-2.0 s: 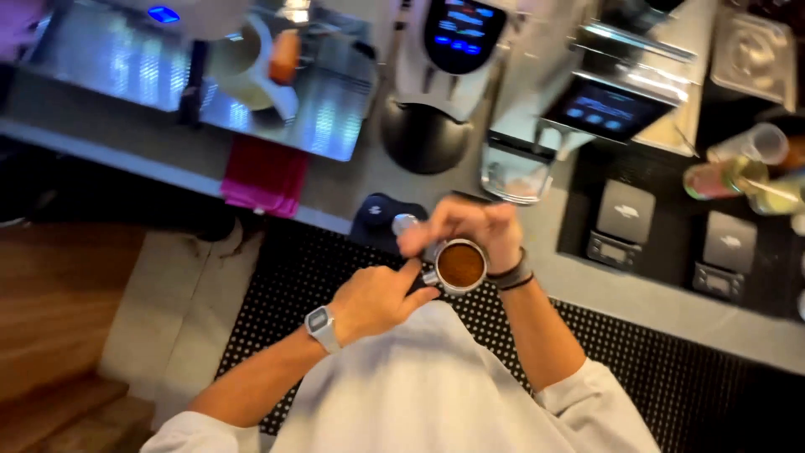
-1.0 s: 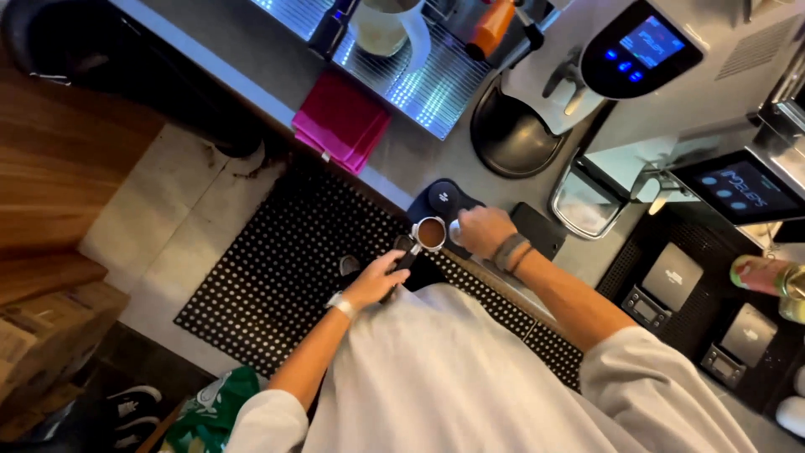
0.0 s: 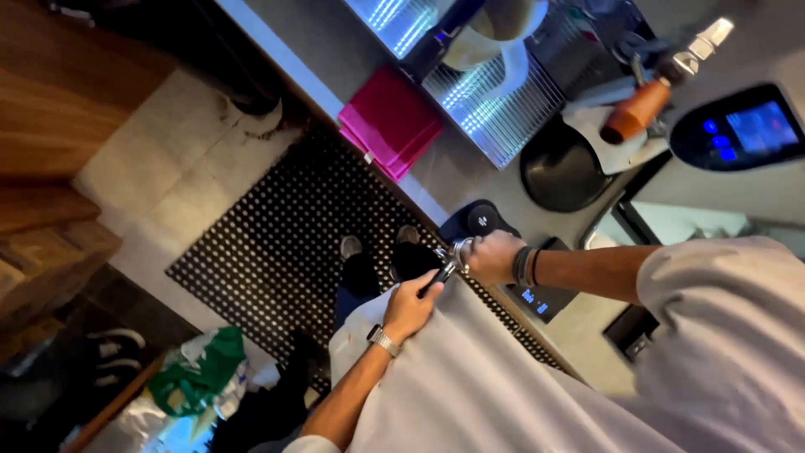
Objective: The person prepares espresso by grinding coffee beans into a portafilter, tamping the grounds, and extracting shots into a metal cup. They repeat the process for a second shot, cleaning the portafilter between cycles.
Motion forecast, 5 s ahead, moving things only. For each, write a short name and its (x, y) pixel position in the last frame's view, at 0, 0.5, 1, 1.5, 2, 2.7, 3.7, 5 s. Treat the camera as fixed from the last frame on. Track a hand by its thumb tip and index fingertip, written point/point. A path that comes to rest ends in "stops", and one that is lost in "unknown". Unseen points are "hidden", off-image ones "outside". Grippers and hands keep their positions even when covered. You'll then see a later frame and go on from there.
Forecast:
black-handled portafilter: (448, 269) (451, 269) (449, 265) (450, 263) (442, 267) (307, 36) outside outside
silver coffee tamper: (464, 253) (471, 251) (467, 247) (465, 246) (494, 245) stops
translucent plastic jug with handle: (491, 31) (491, 31) (491, 31) (491, 31) (491, 31) (491, 31) (491, 31) outside
left hand: (442, 282)/(441, 269) (442, 282)/(439, 269) (443, 280)/(440, 266) (442, 277)/(442, 271) (434, 284)/(423, 298) (270, 107)/(241, 34) (237, 115)/(243, 86) outside
right hand: (474, 267)/(470, 251) (490, 270)/(489, 245) (474, 259)/(464, 252) (472, 266)/(463, 242) (495, 252)/(500, 230) (267, 69)/(277, 70) outside outside

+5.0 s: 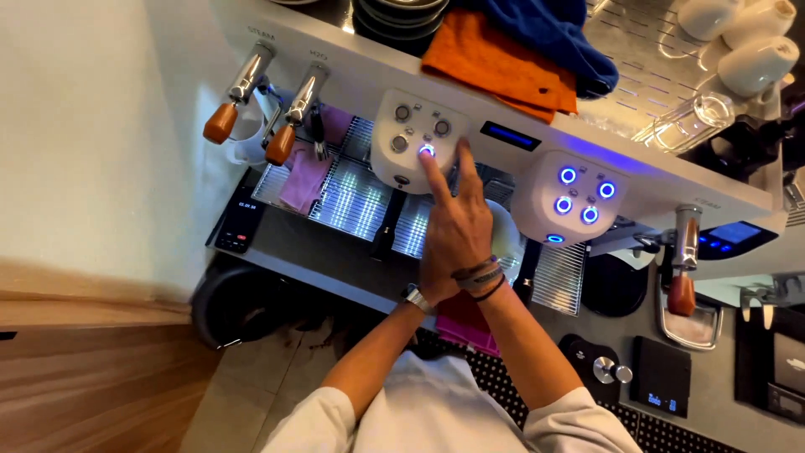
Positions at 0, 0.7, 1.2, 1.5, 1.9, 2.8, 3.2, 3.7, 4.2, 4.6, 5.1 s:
black-handled portafilter: (528, 264) (524, 273) (465, 243) (491, 303) (470, 344) (344, 340) (256, 310) (253, 315) (432, 380) (453, 381) (360, 355)
translucent plastic jug with handle: (499, 235) (395, 203) (398, 194) stops
left hand: (477, 235)/(461, 200) (423, 217)/(366, 170) (454, 286)/(451, 284) (554, 241)/(540, 209) (559, 244)/(541, 210) (341, 366)/(348, 373) (226, 345)/(224, 338) (231, 354)/(225, 356) (383, 395)/(377, 391) (411, 374)/(402, 367) (317, 290)/(302, 285)
right hand: (448, 195)/(422, 155) (560, 259)/(508, 248) (491, 218)/(481, 231) (473, 319)/(472, 342) (459, 359)/(464, 374) (362, 355)/(360, 378) (260, 328)/(271, 310) (250, 334)/(263, 320) (436, 394)/(418, 404) (468, 382)/(449, 409) (367, 355)/(353, 381)

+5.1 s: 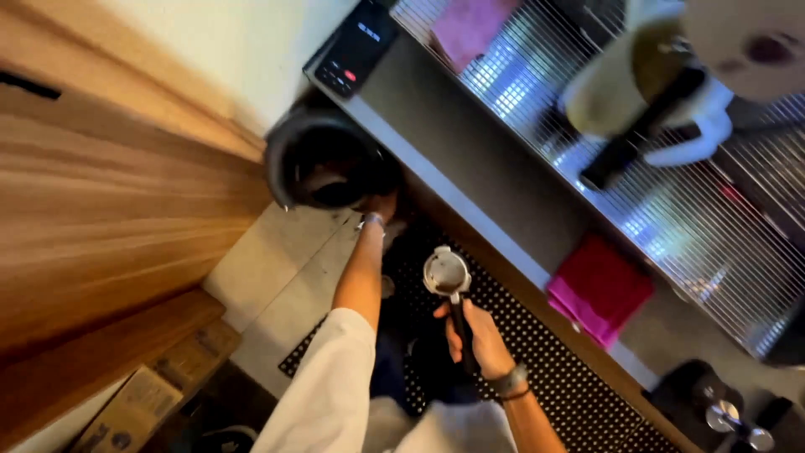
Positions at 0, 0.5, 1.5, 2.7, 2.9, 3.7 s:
black-handled portafilter: (452, 292) (423, 255) (436, 300) (438, 313) (427, 299) (443, 336)
dark brown cleaning cloth: (381, 205) (385, 232) (357, 262) (384, 284) (389, 270) (397, 312)
left hand: (399, 182)/(382, 169) (375, 248)/(366, 244) (387, 303)/(371, 299) (379, 318)/(371, 303) (408, 312)/(405, 289) (427, 336)/(413, 290)
right hand: (465, 299)/(434, 317) (436, 263)/(411, 279) (449, 312)/(442, 329) (450, 324)/(441, 341) (427, 322)/(437, 321) (448, 342)/(447, 369)

